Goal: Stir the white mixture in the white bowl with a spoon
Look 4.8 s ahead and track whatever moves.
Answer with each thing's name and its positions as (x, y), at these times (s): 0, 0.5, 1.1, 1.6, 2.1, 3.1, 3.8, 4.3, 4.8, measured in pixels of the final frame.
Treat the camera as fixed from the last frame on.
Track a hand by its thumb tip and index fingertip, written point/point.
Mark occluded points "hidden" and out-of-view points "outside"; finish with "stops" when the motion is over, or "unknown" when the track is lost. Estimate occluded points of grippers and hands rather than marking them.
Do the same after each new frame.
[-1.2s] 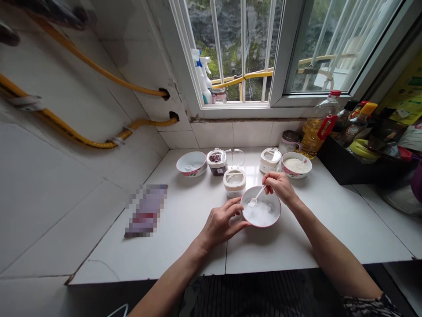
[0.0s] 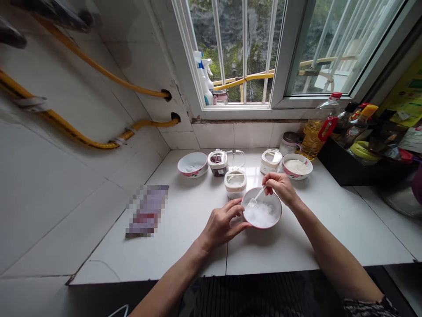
small white plastic spoon: (258, 195) (260, 194) (257, 180) (254, 179) (257, 194) (260, 195) (257, 198) (260, 196) (257, 183)
right hand: (266, 184)/(263, 186) (268, 182)/(265, 185) (268, 173)/(265, 174) (269, 178)/(263, 179) (263, 188)/(258, 192) (267, 187)/(263, 192) (265, 188)/(262, 191) (268, 184)/(264, 187) (266, 175)/(264, 176)

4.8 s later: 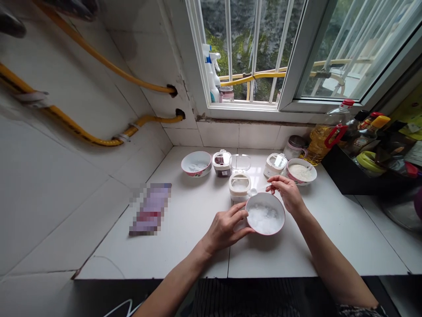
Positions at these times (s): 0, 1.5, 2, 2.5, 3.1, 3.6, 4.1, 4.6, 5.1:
small white plastic spoon: (262, 189) (263, 200) (261, 201) (263, 200) (264, 198) (262, 186) (259, 184) (265, 200) (268, 213)
right hand: (271, 182)/(268, 182) (272, 191)/(267, 194) (270, 192)/(266, 196) (272, 189)/(268, 192) (272, 188)/(268, 190) (272, 180)/(268, 181) (273, 182)/(268, 183) (271, 192)/(267, 197) (270, 202)/(270, 208)

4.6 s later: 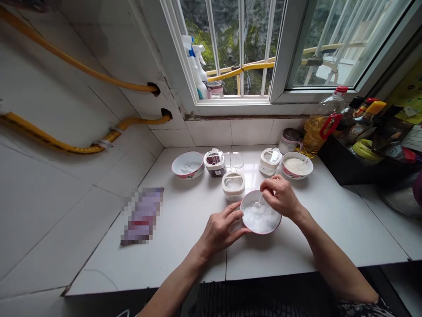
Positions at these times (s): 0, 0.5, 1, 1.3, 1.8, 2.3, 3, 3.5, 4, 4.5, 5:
small white plastic spoon: (260, 197) (264, 211) (263, 206) (259, 209) (258, 209) (262, 201) (260, 194) (248, 183) (260, 198) stops
right hand: (266, 189)/(263, 194) (266, 199)/(266, 206) (269, 193)/(266, 201) (264, 197)/(262, 205) (263, 196)/(259, 203) (268, 190)/(265, 196) (269, 182)/(266, 184) (258, 186)/(251, 187) (268, 189)/(264, 194) stops

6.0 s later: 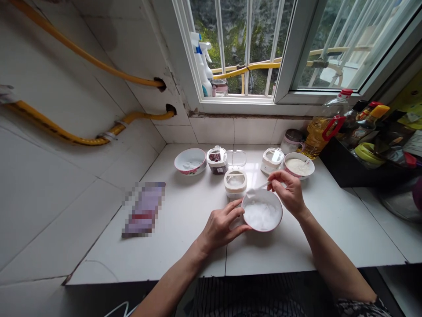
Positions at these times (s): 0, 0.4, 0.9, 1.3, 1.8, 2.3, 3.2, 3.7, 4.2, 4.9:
small white plastic spoon: (258, 188) (257, 200) (259, 199) (261, 197) (256, 200) (258, 198) (253, 177) (260, 199) stops
right hand: (271, 181)/(267, 182) (266, 191)/(262, 196) (267, 189)/(263, 192) (269, 187)/(266, 191) (264, 191)/(261, 193) (268, 187)/(265, 189) (267, 180)/(263, 180) (266, 189)/(262, 194) (268, 187)/(265, 191) (269, 188)/(266, 191)

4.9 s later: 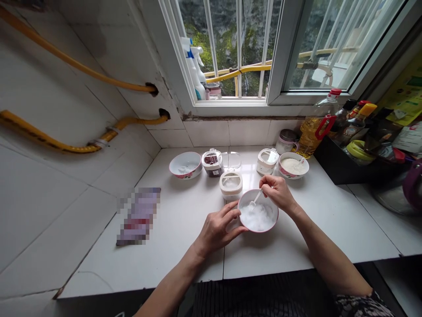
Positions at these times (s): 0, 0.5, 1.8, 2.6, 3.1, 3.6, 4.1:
small white plastic spoon: (256, 197) (253, 200) (251, 202) (254, 197) (246, 180) (256, 194) (254, 198)
right hand: (265, 188)/(262, 191) (261, 190)/(258, 194) (259, 192)/(256, 195) (263, 186)/(260, 187) (257, 180)/(254, 180) (266, 184)/(263, 187) (261, 191)/(256, 195)

